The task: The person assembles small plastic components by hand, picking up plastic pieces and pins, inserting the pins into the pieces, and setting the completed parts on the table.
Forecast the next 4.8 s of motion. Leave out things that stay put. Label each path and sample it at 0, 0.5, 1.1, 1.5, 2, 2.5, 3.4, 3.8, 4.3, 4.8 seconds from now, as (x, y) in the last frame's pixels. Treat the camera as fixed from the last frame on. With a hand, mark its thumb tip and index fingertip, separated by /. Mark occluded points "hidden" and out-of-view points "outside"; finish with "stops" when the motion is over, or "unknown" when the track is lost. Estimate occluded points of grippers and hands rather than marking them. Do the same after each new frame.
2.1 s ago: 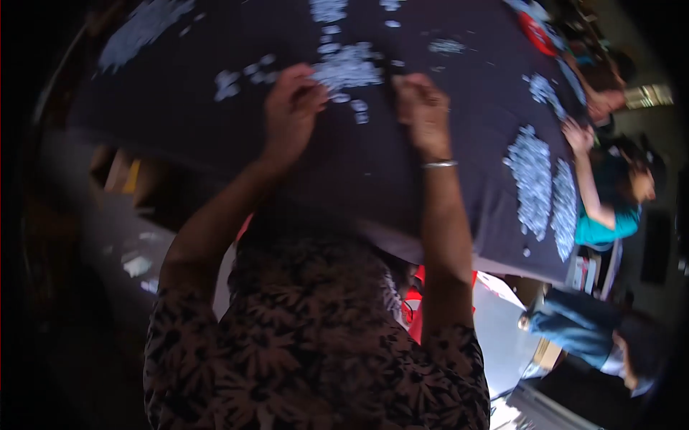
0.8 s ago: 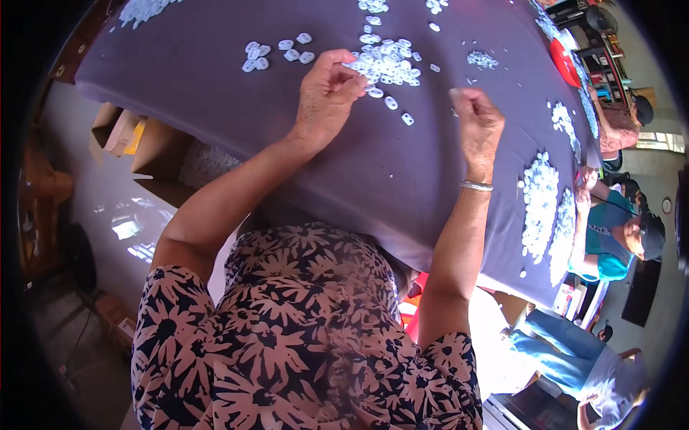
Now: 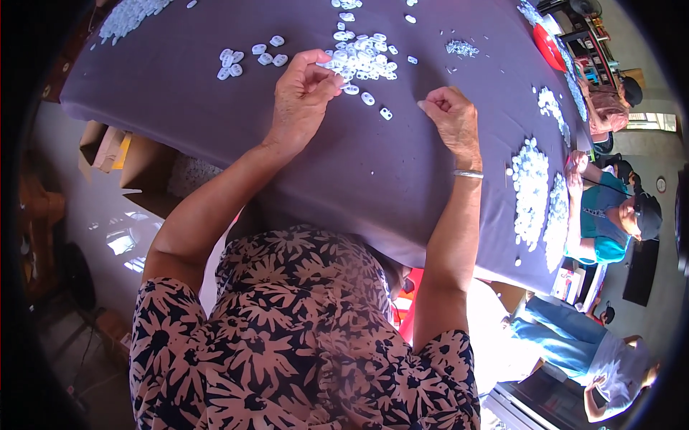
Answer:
small white two-hole plastic insert: (341, 83) (343, 84) (344, 83) (343, 83) (345, 82) (367, 94) (357, 88) (356, 87) (356, 84) (369, 100)
white oval plastic shell: (367, 98) (367, 98) (367, 98) (367, 98) (367, 98) (367, 98) (367, 98) (367, 98) (375, 92) (383, 86)
tiny metal pin: hidden hidden hidden hidden hidden (402, 104) hidden hidden hidden (374, 93)
left hand: (340, 79)/(332, 59) (341, 81)/(335, 62) (342, 80)/(335, 63) (343, 80)/(338, 63) (345, 81)/(338, 63) (362, 94)/(355, 75) (357, 91)/(354, 75) (356, 87)/(350, 71) (354, 86)/(349, 71) (364, 101)/(362, 80)
right hand: (429, 102)/(435, 99) (438, 92)/(441, 92) (431, 95)/(435, 91) (430, 94)/(434, 91) (396, 133)/(400, 127) (403, 107)/(399, 106) (393, 113)/(397, 106) (387, 98)/(392, 93) (373, 97)/(374, 92) (389, 80)/(383, 81)

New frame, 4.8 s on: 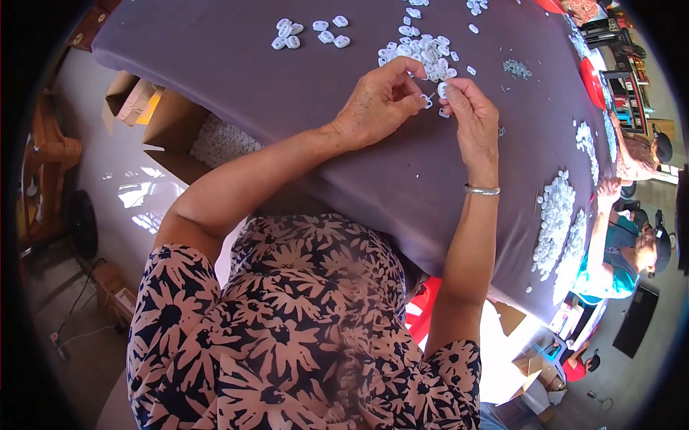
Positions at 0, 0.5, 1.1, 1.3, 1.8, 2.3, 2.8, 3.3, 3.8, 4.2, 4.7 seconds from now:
white oval plastic shell: (442, 90) (440, 100) (431, 103) (429, 101) (431, 100) (427, 102) (427, 95) (427, 100) (424, 106) stops
left hand: (421, 101)/(422, 80) (419, 108)/(427, 85) (419, 107)/(426, 84) (419, 105)/(425, 83) (421, 104)/(424, 83) (421, 105)/(423, 83) (416, 95)/(416, 78) (420, 96)/(422, 76) (417, 101)/(422, 84) (415, 101)/(432, 92) (412, 96)/(429, 88)
right hand: (449, 86)/(441, 85) (444, 94)/(438, 96) (436, 98)/(432, 98) (433, 96)/(429, 96) (438, 91)/(428, 94) (431, 96)/(424, 92) (418, 106)/(422, 89) (418, 107)/(424, 89) (412, 112)/(424, 98) (408, 115)/(424, 112) (406, 108)/(422, 107)

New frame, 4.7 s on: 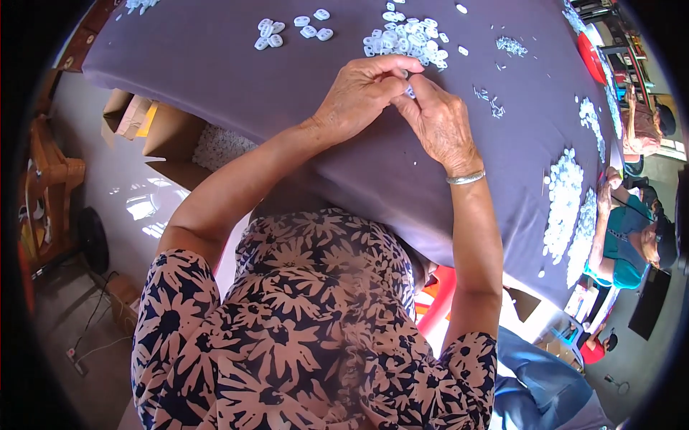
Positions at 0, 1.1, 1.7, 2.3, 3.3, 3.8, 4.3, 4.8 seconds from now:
small white two-hole plastic insert: hidden hidden (439, 98) (435, 97) (409, 88) (413, 87) (418, 94) (398, 67)
white oval plastic shell: hidden (398, 76) (412, 88) stops
left hand: (402, 82)/(420, 73) (371, 28)/(379, 37) (380, 29)/(373, 66) (390, 44)/(383, 69) (406, 86)/(410, 55) (402, 84)/(408, 59) (410, 92)/(417, 75) (393, 67)/(393, 45)
right hand: (398, 95)/(414, 93) (406, 78)/(410, 66) (453, 74)/(455, 68) (438, 100)/(443, 93) (421, 85)/(403, 80) (415, 90)/(414, 85) (424, 89)/(420, 96) (470, 104)/(475, 106)

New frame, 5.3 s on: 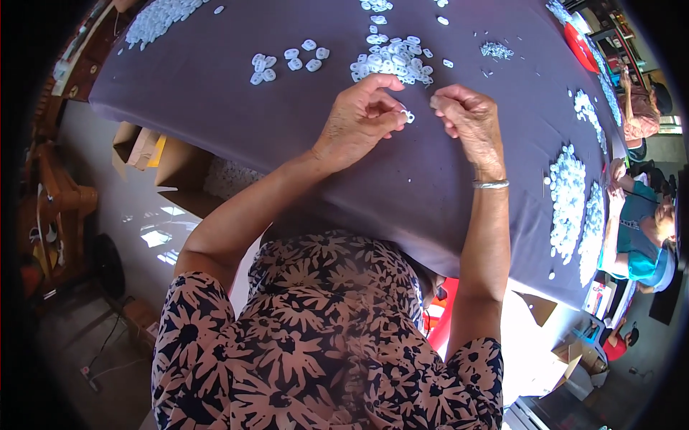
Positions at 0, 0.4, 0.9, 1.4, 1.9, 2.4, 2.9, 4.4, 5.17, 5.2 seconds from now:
small white two-hole plastic insert: (408, 116) (404, 110) (402, 109) (398, 107) (396, 101) (388, 93) (386, 91) (395, 99) (400, 107) (401, 107)
white oval plastic shell: (399, 107) (399, 107) (399, 107) (399, 107) (399, 107) (399, 107) (393, 109) (433, 106) (410, 97) (410, 97)
tiny metal pin: (433, 104) (406, 104) (403, 105) (399, 103) (399, 96) hidden hidden (398, 91) hidden hidden
left hand: (404, 115)/(402, 91) (402, 114)/(396, 87) (400, 111)/(388, 83) (395, 107)/(377, 84) (394, 103)/(376, 83) (386, 94)/(378, 75) (383, 92)/(373, 69) (391, 97)/(384, 78) unknown
right hand: (435, 101)/(433, 102) (411, 96)/(407, 97) (407, 96)/(405, 100) (403, 97)/(401, 102) (406, 102)/(403, 107) (419, 96)/(419, 95) (400, 111)/(406, 103) (438, 106)/(440, 102) (419, 94)/(416, 93) (418, 94)/(415, 93)

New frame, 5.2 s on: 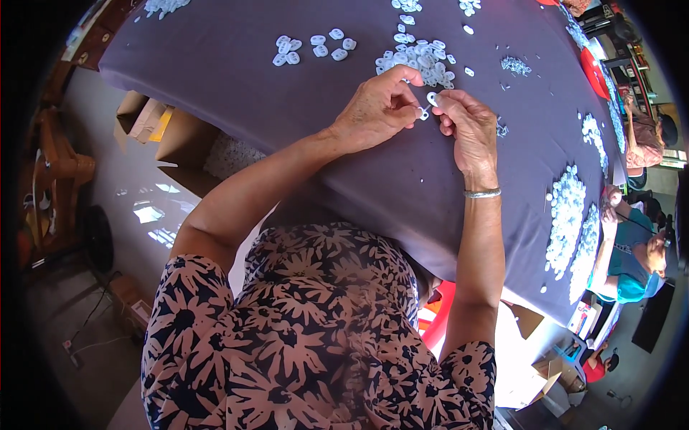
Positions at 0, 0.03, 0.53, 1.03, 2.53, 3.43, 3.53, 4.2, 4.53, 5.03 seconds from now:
white oval plastic shell: (433, 99) (433, 99) (429, 101) (421, 107) (417, 117) (411, 124) (412, 126) (420, 121) stops
right hand: (440, 97)/(436, 95) (439, 97)/(436, 95) (435, 100)/(432, 99) (427, 106)/(425, 103) (413, 121)/(422, 111) (404, 127)/(421, 128) (406, 129)/(422, 130) (400, 131)/(427, 119) (405, 125)/(422, 115) (403, 127)/(422, 118)

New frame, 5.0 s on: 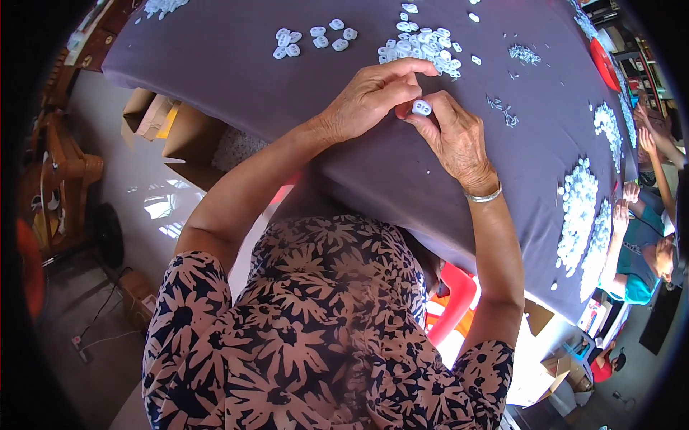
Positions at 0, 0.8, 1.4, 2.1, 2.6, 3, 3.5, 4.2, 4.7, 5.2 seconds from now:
white oval plastic shell: (421, 107) (345, 59) (300, 39) stops
small white two-hole plastic insert: hidden (402, 82) (402, 82) (431, 116) (444, 123) (438, 100) (433, 102) (435, 106) (431, 107) (430, 96)
few white oval plastic shells: hidden (412, 61) (438, 88) stops
left hand: (415, 89)/(436, 77) (324, 17)/(323, 4) (393, 67)/(394, 58) (404, 80)/(407, 70) (415, 96)/(421, 82) (432, 104)/(437, 79) (426, 102)/(433, 80) (432, 98)/(437, 79) (429, 103)/(436, 79) (424, 98)/(425, 69)
right hand: (408, 117)/(428, 108) (419, 80)/(422, 66) (443, 96)/(445, 80) (436, 116)/(443, 105) (448, 120)/(448, 110) (450, 99)/(448, 93) (443, 101)/(436, 97) (438, 106)/(431, 92) (434, 108)/(438, 108) (435, 102)/(432, 103)

